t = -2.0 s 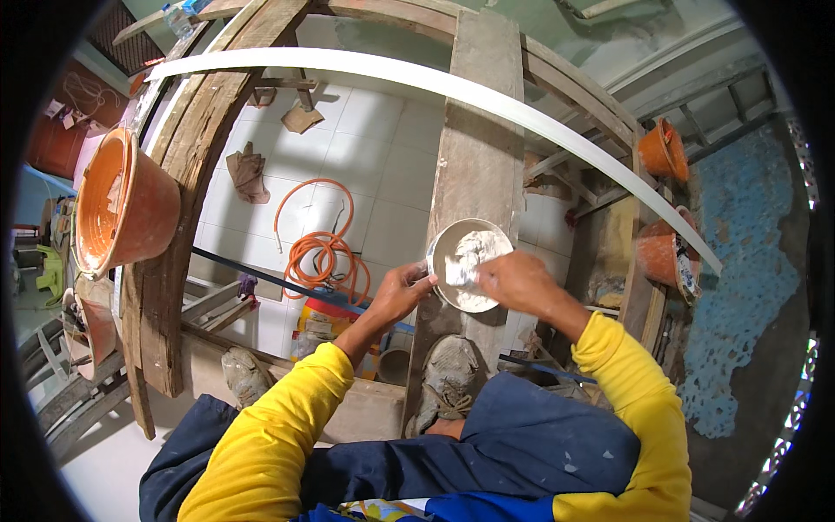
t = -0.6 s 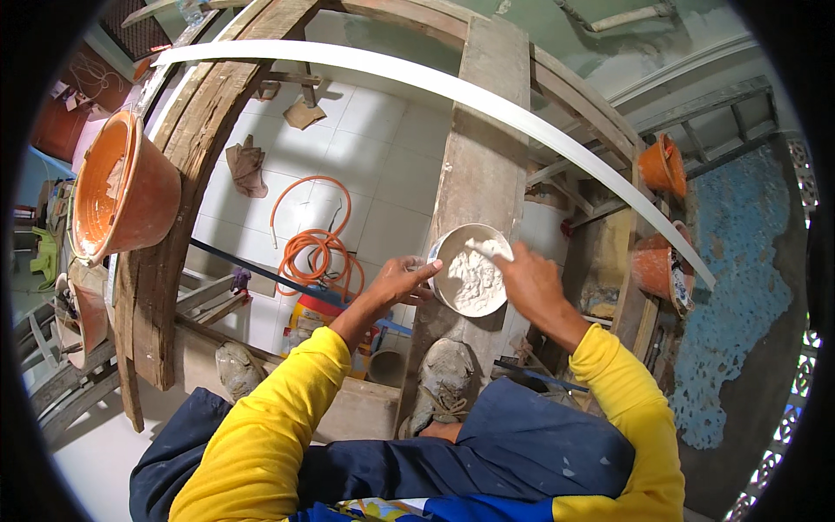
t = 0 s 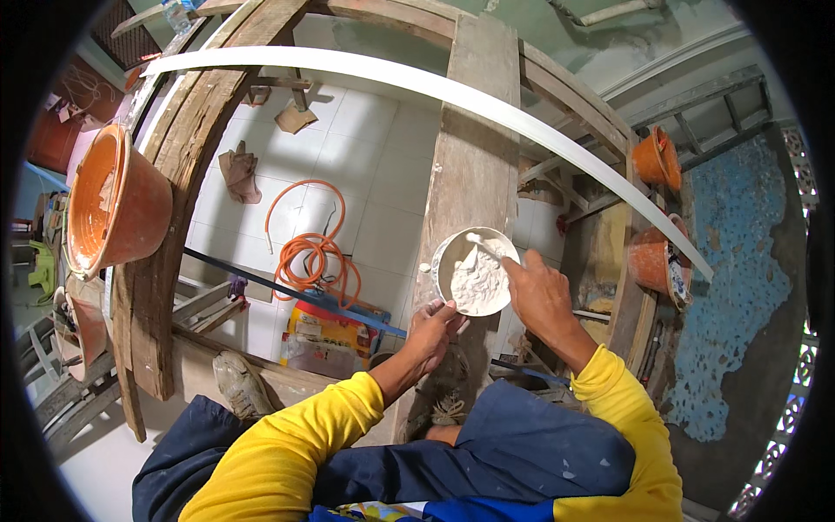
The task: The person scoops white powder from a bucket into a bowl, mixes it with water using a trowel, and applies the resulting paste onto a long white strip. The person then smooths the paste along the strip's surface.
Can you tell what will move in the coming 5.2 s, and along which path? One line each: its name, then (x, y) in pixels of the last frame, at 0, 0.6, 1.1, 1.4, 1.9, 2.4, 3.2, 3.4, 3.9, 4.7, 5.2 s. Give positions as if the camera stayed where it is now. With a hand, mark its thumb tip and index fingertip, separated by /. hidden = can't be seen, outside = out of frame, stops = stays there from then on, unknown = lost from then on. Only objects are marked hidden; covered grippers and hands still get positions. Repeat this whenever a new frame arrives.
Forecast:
small trowel: (491, 251) (506, 272) (489, 291) (496, 289) (492, 290) (501, 288) (509, 270) (499, 287) (491, 289) (494, 297) (497, 295)
left hand: (454, 302)/(457, 300) (455, 303)/(450, 309) (435, 271)/(432, 274) (439, 276)/(436, 276) (439, 276)/(435, 273) (443, 272)/(438, 260) stops
right hand: (507, 287)/(504, 274) (515, 295)/(510, 280) (506, 297)/(500, 287) (510, 286)/(507, 280) (504, 295)/(500, 285) (516, 296)/(513, 285) (517, 283)/(514, 274) (513, 288)/(510, 279) (510, 285)/(505, 275) (514, 292)/(510, 288) (517, 302)/(508, 295)

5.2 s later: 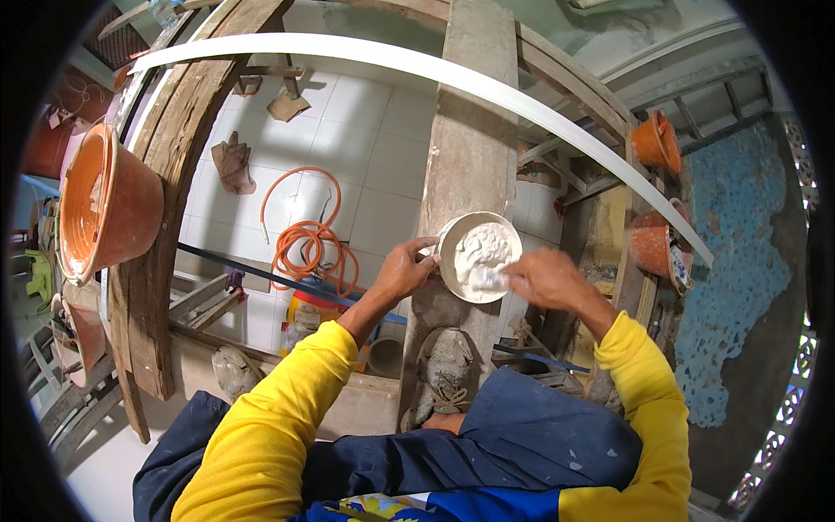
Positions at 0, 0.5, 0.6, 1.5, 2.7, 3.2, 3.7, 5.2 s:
small trowel: (497, 278) (498, 289) (512, 268) (489, 222) (491, 229) (488, 223) (479, 233) (518, 267)
left hand: (439, 257)/(439, 243) (437, 259)/(436, 244) (437, 258)/(437, 242) (440, 256)/(438, 242) (439, 258)/(439, 244) (441, 259)/(442, 244) (441, 258)/(441, 244) (450, 236)/(450, 233)
right hand: (517, 285)/(509, 277) (523, 301)/(514, 293) (540, 277)/(527, 269) (516, 234)/(504, 225) (511, 246)/(509, 244) (510, 230)/(504, 226) (496, 248)/(491, 242) (530, 279)/(528, 275)

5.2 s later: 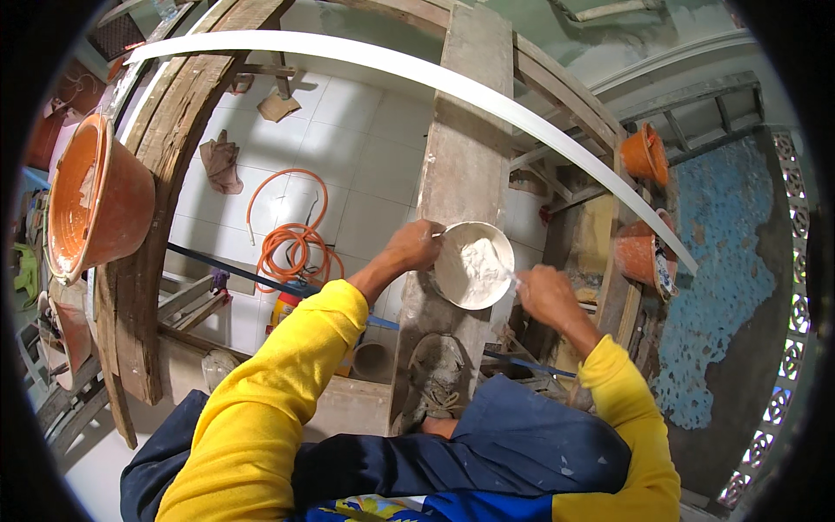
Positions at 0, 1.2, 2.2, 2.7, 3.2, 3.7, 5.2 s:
white bowl with handle: (472, 265) (466, 244) (465, 249) stops
small trowel: (510, 274) (485, 222) (497, 249) (486, 269) (491, 256) (501, 250) (483, 269)
left hand: (443, 243)/(443, 239) (432, 239)/(421, 225) (432, 265)/(421, 253) (433, 270)/(430, 260) stops
right hand: (521, 286)/(519, 282) (501, 244)/(488, 235) (504, 256)/(501, 252) (492, 275)/(489, 267) (502, 258)/(497, 250) (512, 255)/(510, 248) (492, 271)/(487, 262)

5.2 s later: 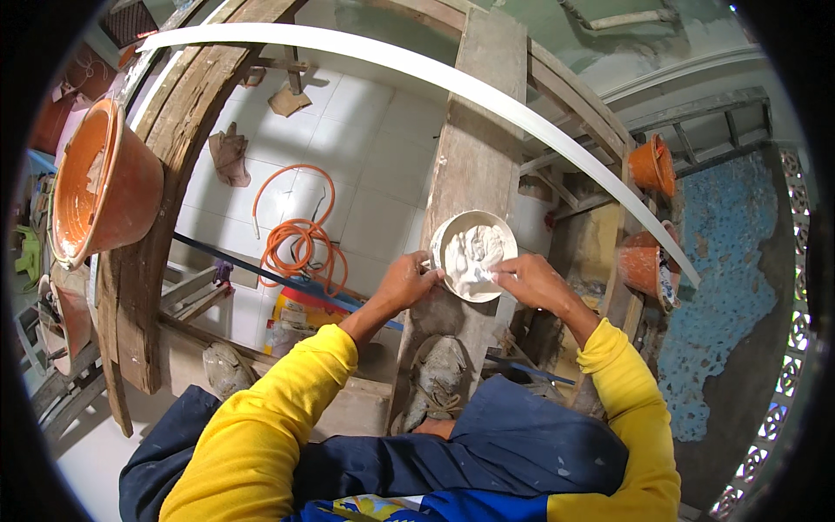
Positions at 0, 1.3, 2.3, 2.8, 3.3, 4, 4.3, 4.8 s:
small trowel: (489, 274) (482, 260) (487, 223) (489, 265) (488, 231) (490, 254) (491, 253) (517, 242)
right hand: (499, 277)/(494, 268) (492, 272)/(492, 272) (512, 237)/(501, 227) (501, 271)/(500, 268) (499, 253)/(499, 249) (504, 272)/(496, 266) (505, 257)/(492, 252) (530, 250)/(530, 248)

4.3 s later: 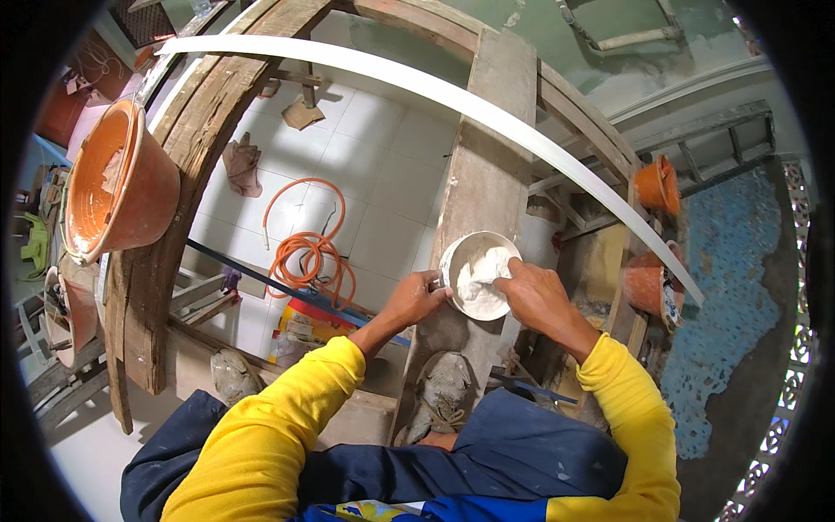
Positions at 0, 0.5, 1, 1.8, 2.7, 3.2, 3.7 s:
small trowel: (497, 270) (523, 260) (496, 290) (501, 256) (489, 276) (493, 267) (516, 292)
right hand: (511, 274)/(498, 269) (536, 267)/(536, 266) (505, 286)/(508, 287) (520, 274)/(515, 267) (507, 290)/(499, 277) (509, 286)/(503, 277) (532, 301)/(530, 301)

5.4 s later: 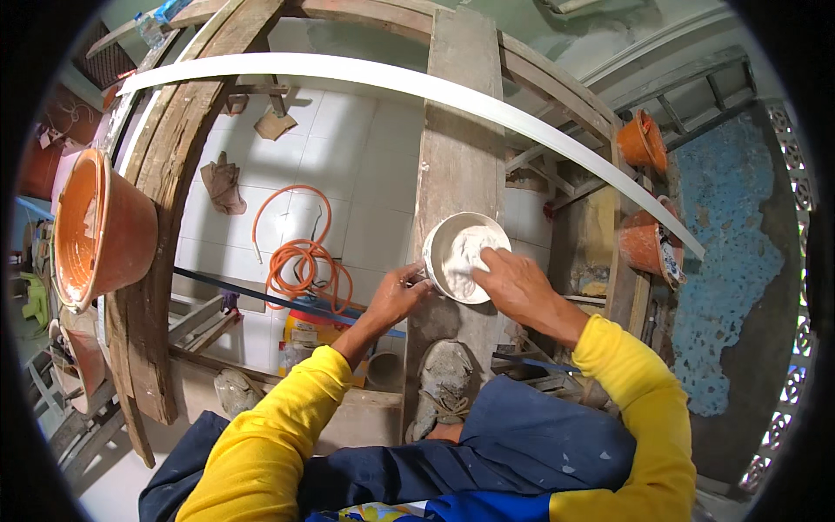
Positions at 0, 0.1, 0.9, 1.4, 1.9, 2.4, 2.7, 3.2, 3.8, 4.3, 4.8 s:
small trowel: (471, 270) (473, 273) (477, 255) (504, 269) (493, 263) (508, 273) stops
long white molding strip: (428, 87) (428, 87) (428, 87) (428, 87) (428, 87) (432, 99) (506, 135) (520, 137) (483, 172) (319, 196) (348, 190)
left hand: (431, 281)/(426, 261) (431, 280)/(426, 262) (429, 279)/(427, 260) (426, 284)/(426, 261) (351, 153)/(355, 160) (317, 56)/(319, 60) (278, 71)/(290, 70) (205, 68)/(242, 54) (142, 148)/(174, 94) (179, 203)/(197, 144) (184, 189)/(203, 140)
right hand: (490, 276)/(491, 273) (490, 277)/(491, 274) (498, 267)/(489, 263) (511, 269)/(517, 267) (511, 270)/(517, 264) (608, 203)/(592, 202) (634, 197)/(618, 196) (664, 203)/(640, 199) (668, 235)/(644, 198) (650, 238)/(636, 216) (651, 253)/(645, 232)

